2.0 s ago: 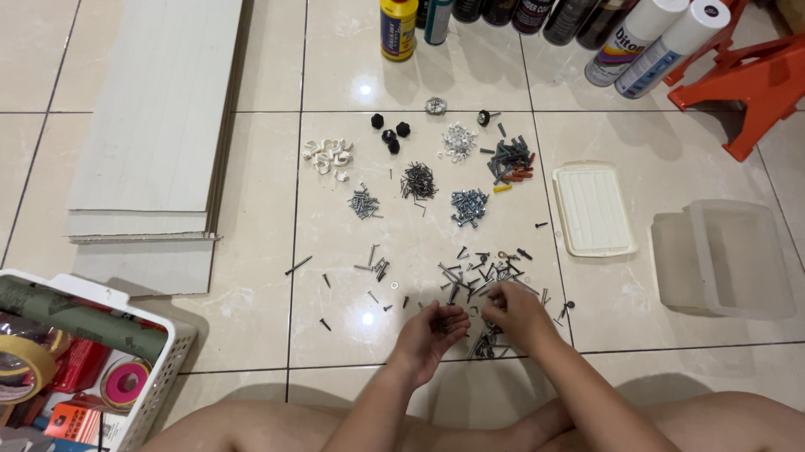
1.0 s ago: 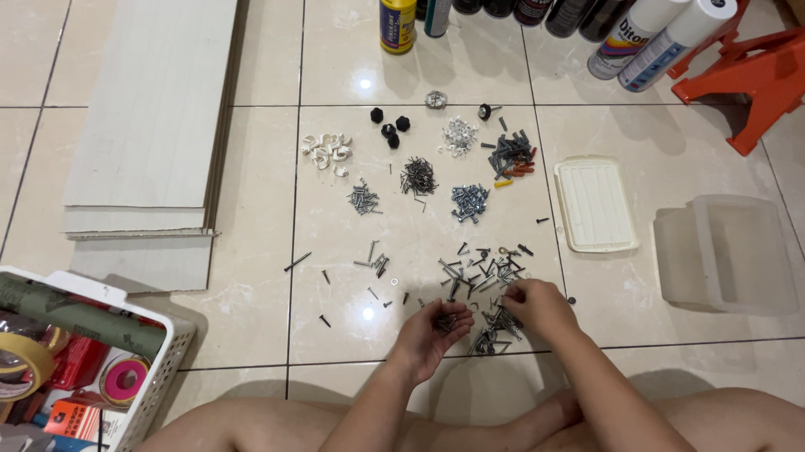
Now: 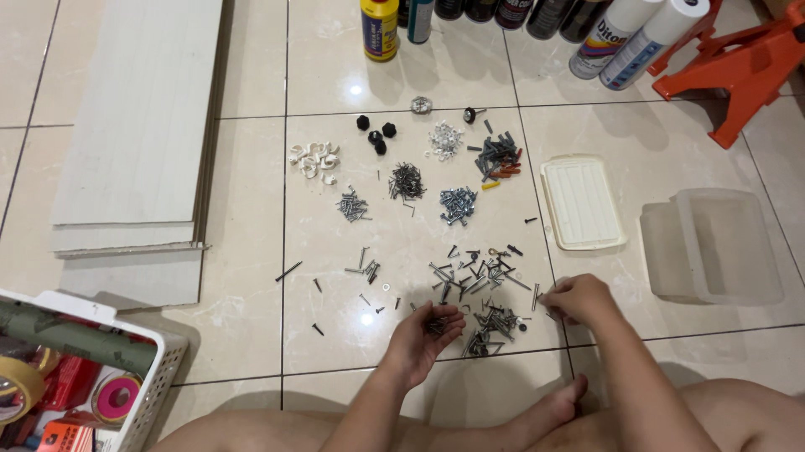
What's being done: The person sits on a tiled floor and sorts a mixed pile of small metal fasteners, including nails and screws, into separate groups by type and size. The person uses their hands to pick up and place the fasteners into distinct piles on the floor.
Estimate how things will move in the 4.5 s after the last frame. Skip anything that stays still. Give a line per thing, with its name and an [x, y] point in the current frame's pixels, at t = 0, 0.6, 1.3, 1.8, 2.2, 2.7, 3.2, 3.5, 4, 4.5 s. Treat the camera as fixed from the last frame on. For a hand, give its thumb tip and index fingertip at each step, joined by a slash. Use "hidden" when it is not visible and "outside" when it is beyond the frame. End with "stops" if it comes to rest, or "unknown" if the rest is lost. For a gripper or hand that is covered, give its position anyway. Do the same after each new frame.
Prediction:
right hand: [543, 299]/[551, 304] [537, 287]/[542, 282] [525, 298]/[535, 300] [527, 289]/[531, 294] [516, 295]/[524, 297] [553, 317]/[552, 309] [543, 311]/[547, 301] [547, 299]/[554, 288] [536, 303]/[542, 298] [450, 338]/[447, 325]

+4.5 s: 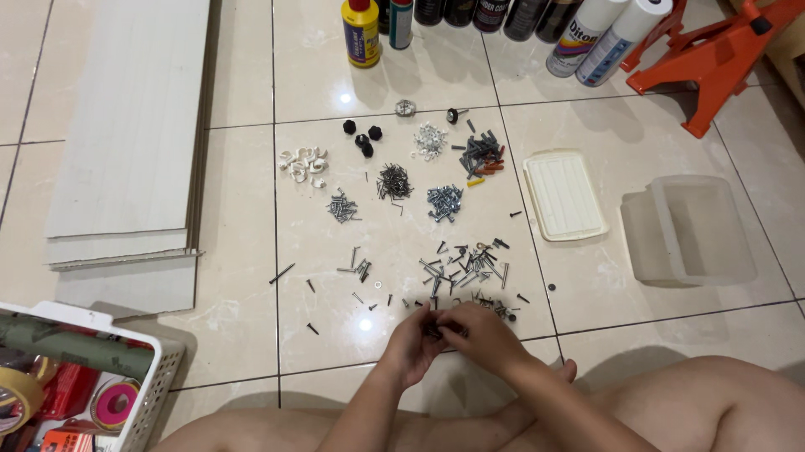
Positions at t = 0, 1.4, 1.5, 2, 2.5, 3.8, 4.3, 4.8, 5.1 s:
right hand: [445, 333]/[442, 321] [496, 255]/[498, 249] [494, 259]/[497, 254] [465, 286]/[462, 279] [490, 259]/[489, 255] [476, 262]/[475, 256] [482, 261]/[485, 258] [481, 261]/[487, 259] [475, 269]/[484, 270]

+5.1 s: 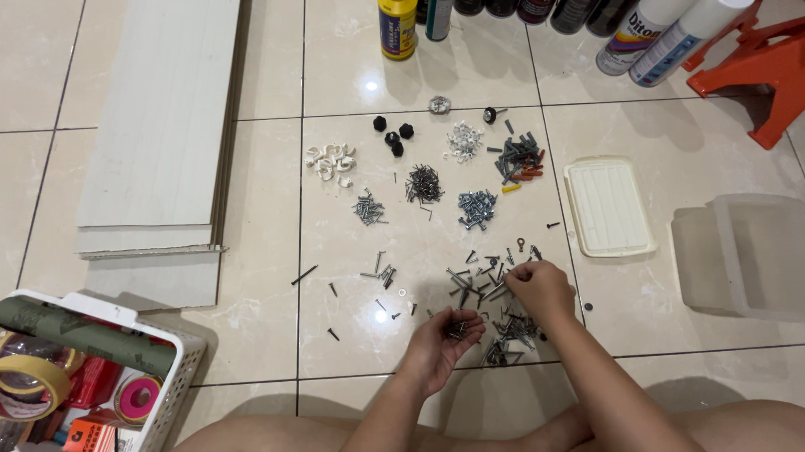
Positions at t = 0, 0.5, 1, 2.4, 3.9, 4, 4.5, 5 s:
handful of dark screws: [455, 330] [457, 332] [455, 329] [438, 325] [470, 341] [468, 339] [462, 337] [462, 337]
left hand: [445, 309]/[471, 318] [446, 311]/[473, 320] [441, 304]/[470, 314] [429, 308]/[452, 310] [460, 313]/[488, 327] [459, 313]/[488, 326] [451, 312]/[479, 324] [451, 312]/[481, 325]
right hand: [505, 279]/[515, 280] [500, 283]/[509, 280] [481, 308]/[478, 303] [554, 311]/[552, 300] [493, 336]/[491, 335] [488, 340]/[486, 337] [541, 310]/[544, 304] [525, 317]/[539, 317]

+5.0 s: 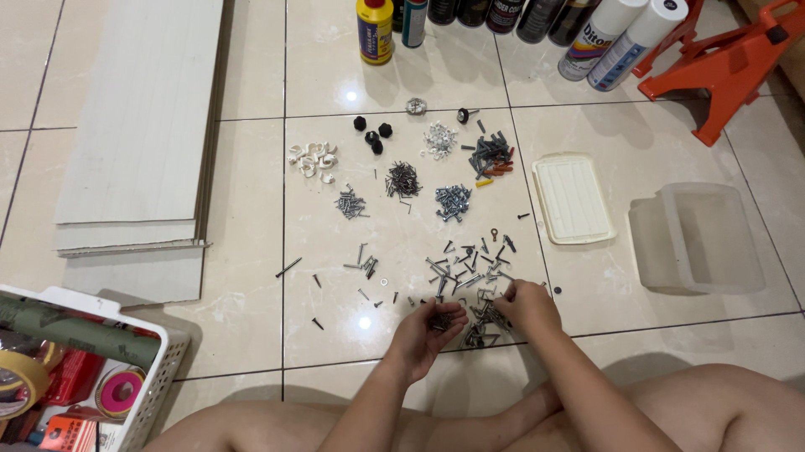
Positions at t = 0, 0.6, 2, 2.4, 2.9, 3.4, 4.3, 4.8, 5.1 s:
right hand: [498, 303]/[511, 303] [512, 303]/[517, 296] [499, 318]/[503, 309] [497, 313]/[500, 306] [472, 322]/[467, 318] [480, 307]/[476, 307] [500, 319]/[500, 310] [494, 322]/[496, 313] [492, 315]/[499, 307]

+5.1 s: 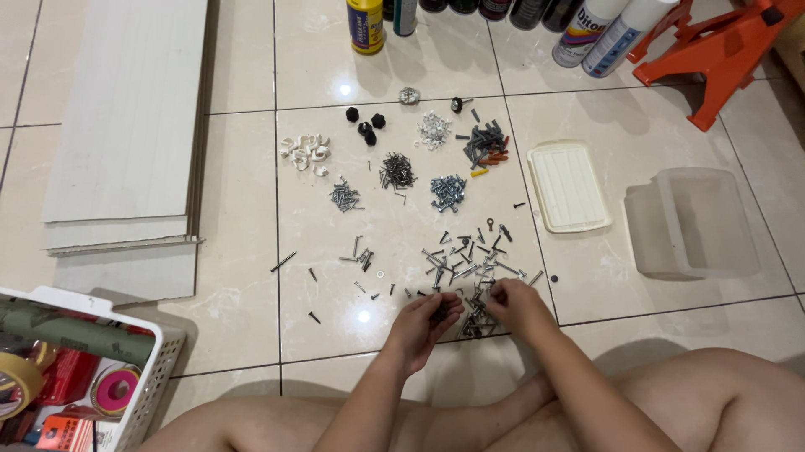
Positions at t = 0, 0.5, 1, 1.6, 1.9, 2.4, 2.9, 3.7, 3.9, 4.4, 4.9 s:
right hand: [488, 304]/[495, 296] [498, 296]/[498, 285] [453, 330]/[449, 317] [494, 287]/[495, 277] [499, 286]/[500, 276] [485, 283]/[494, 280] [475, 285]/[482, 284] [465, 291]/[467, 285] [450, 315]/[451, 310] [496, 301]/[491, 292] [482, 301]/[488, 293]

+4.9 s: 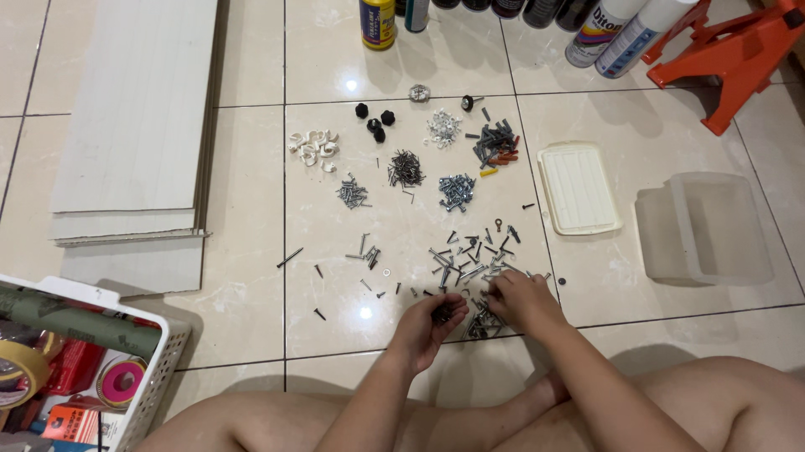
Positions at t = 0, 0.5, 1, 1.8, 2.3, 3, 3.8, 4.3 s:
right hand: [489, 301]/[495, 294] [498, 292]/[507, 291] [489, 290]/[487, 284] [495, 303]/[494, 296] [483, 300]/[488, 293] [501, 318]/[501, 310] [496, 322]/[485, 301] [484, 310]/[484, 300]

